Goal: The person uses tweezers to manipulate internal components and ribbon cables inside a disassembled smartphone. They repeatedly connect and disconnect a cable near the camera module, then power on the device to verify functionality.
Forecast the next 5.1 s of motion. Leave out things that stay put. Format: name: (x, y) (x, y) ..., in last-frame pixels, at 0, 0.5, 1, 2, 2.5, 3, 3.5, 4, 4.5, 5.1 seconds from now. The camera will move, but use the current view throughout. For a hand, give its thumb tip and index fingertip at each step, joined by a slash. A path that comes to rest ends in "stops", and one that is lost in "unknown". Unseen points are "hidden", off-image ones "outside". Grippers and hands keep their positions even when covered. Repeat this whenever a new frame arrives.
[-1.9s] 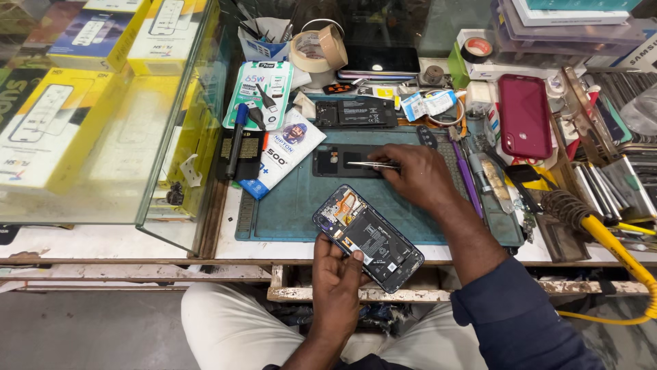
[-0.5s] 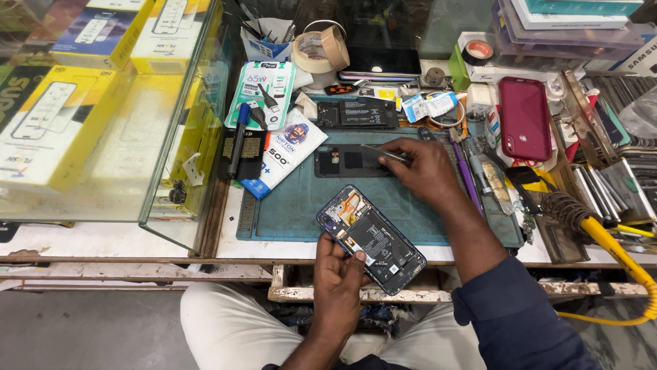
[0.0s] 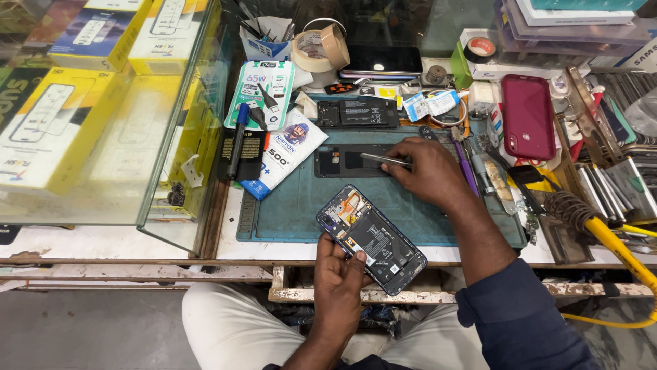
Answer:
metal tweezers: (395, 160) (479, 188) (409, 277) (395, 290) (395, 286) (393, 286) (392, 287) (393, 288) (393, 284) (397, 283)
left hand: (363, 253)/(347, 222) (362, 255)/(344, 224) (365, 262)/(352, 231) (368, 279)/(350, 234) (368, 275)/(355, 238) (365, 273)/(352, 234) (367, 276)/(353, 235) (367, 276)/(354, 234) (368, 272)/(357, 237) (370, 274)/(358, 239)
right hand: (384, 168)/(389, 160) (469, 186)/(433, 194) (378, 271)/(373, 261) (365, 282)/(366, 264) (368, 281)/(365, 264) stops

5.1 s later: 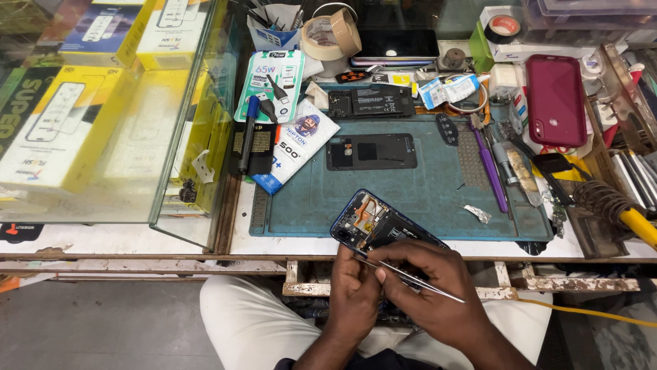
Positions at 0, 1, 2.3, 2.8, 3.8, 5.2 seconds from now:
opened blue smartphone: (389, 233) (386, 230) (387, 231) (389, 231) (417, 253) (438, 254)
metal tweezers: (412, 279) (408, 293) (412, 279) (414, 286) (491, 250) (516, 262)
left hand: (383, 267)/(371, 232) (375, 267)/(369, 232) (381, 269)/(370, 233) (380, 269)/(371, 231) (410, 267)/(405, 237) (373, 241)/(375, 237)
right hand: (381, 276)/(374, 255) (379, 286)/(375, 258) (384, 276)/(377, 258) (384, 280)/(379, 257) (437, 251)/(460, 247) (461, 256)/(484, 249)

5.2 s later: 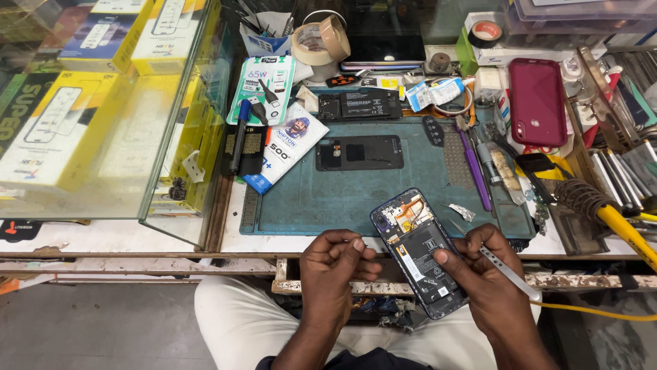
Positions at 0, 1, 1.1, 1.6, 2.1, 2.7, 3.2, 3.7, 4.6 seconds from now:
opened blue smartphone: (421, 253) (421, 253) (420, 253) (417, 254) (413, 254) (410, 254) (409, 255) (405, 256) (401, 255)
metal tweezers: (496, 260) (494, 264) (494, 264) (492, 265) (484, 264) (481, 264) (477, 265) (474, 266) (466, 270)
left hand: (357, 240)/(359, 236) (370, 248)/(374, 243) (373, 251)/(377, 243) (376, 252)/(377, 245) (377, 249)/(376, 241) (370, 242)/(375, 248) (366, 241)/(373, 249) (365, 244)/(370, 248) (362, 237)/(367, 244)
right hand: (443, 255)/(465, 248) (445, 257)/(467, 250) (443, 258)/(466, 250) (440, 258)/(464, 251) (435, 257)/(458, 251) (432, 258)/(454, 250) (428, 258)/(451, 251) (426, 258)/(449, 252) (420, 259)/(442, 255)

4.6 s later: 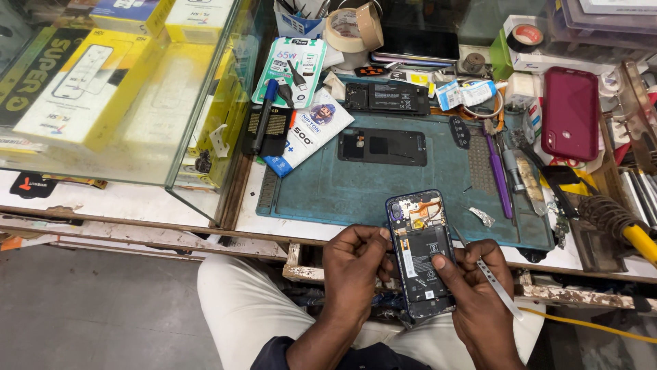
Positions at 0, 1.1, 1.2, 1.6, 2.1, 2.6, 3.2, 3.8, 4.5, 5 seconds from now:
metal tweezers: (489, 275) (495, 277) (493, 278) (491, 277) (489, 274) (492, 268) (491, 265) (493, 266) (495, 267) (489, 259)
right hand: (441, 260)/(464, 258) (446, 264)/(469, 261) (444, 264)/(468, 261) (441, 264)/(467, 262) (439, 262)/(465, 257) (441, 258)/(465, 251) (439, 258)/(462, 251) (440, 256)/(464, 249) (443, 259)/(467, 252) (436, 253)/(460, 245)

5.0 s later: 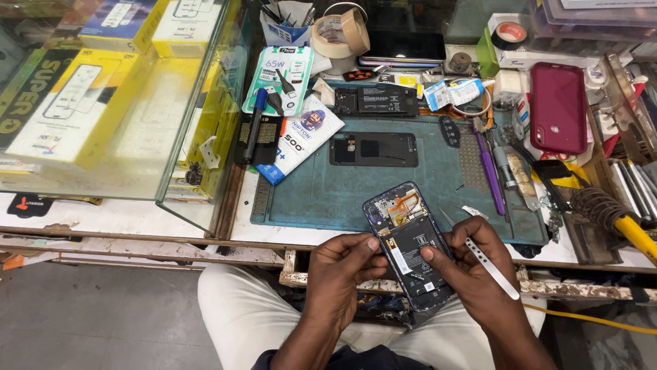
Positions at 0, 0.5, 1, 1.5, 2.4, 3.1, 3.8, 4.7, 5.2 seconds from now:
opened blue smartphone: (411, 247) (407, 247) (397, 262) (389, 253) (379, 249) (379, 247) (379, 244) (385, 222) (386, 223)
metal tweezers: (481, 257) (479, 256) (463, 271) (450, 264) (476, 172) (460, 158) stops
left hand: (372, 241)/(376, 240) (368, 242)/(372, 242) (358, 256)/(360, 254) (354, 244)/(355, 245) (357, 248)/(344, 238) (359, 245)/(347, 236) (360, 241)/(347, 232) (371, 230)/(358, 215) (372, 232)/(360, 216)
right hand: (428, 253)/(452, 244) (426, 254)/(451, 245) (412, 268)/(436, 261) (403, 258)/(425, 253) (443, 185)/(461, 157) (435, 178)/(449, 141) (395, 157)/(397, 151) (372, 221)/(380, 221) (375, 224)/(381, 221)

